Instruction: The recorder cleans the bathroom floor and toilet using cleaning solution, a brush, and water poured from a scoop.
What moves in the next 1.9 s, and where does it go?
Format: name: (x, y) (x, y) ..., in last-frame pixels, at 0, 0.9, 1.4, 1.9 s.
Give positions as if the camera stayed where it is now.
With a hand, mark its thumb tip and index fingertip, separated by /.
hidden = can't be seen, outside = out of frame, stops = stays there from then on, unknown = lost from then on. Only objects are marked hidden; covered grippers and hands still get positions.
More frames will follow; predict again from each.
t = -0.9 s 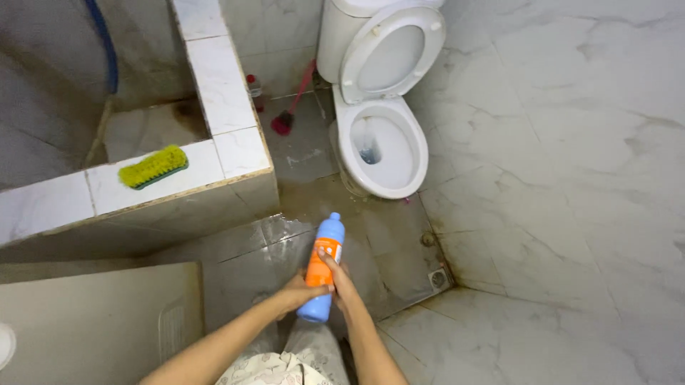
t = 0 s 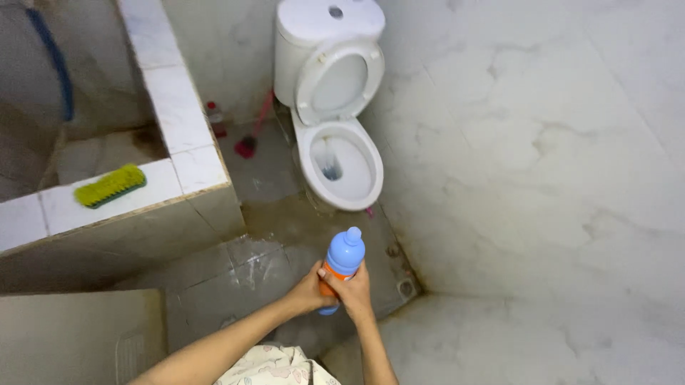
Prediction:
blue cleaner bottle with orange label: (340, 269) (146, 41) outside outside
left hand: (338, 301)/(331, 262) (156, 68)/(132, 34) (136, 10)/outside outside
right hand: (322, 271)/(342, 251) (124, 49)/(146, 21) outside outside

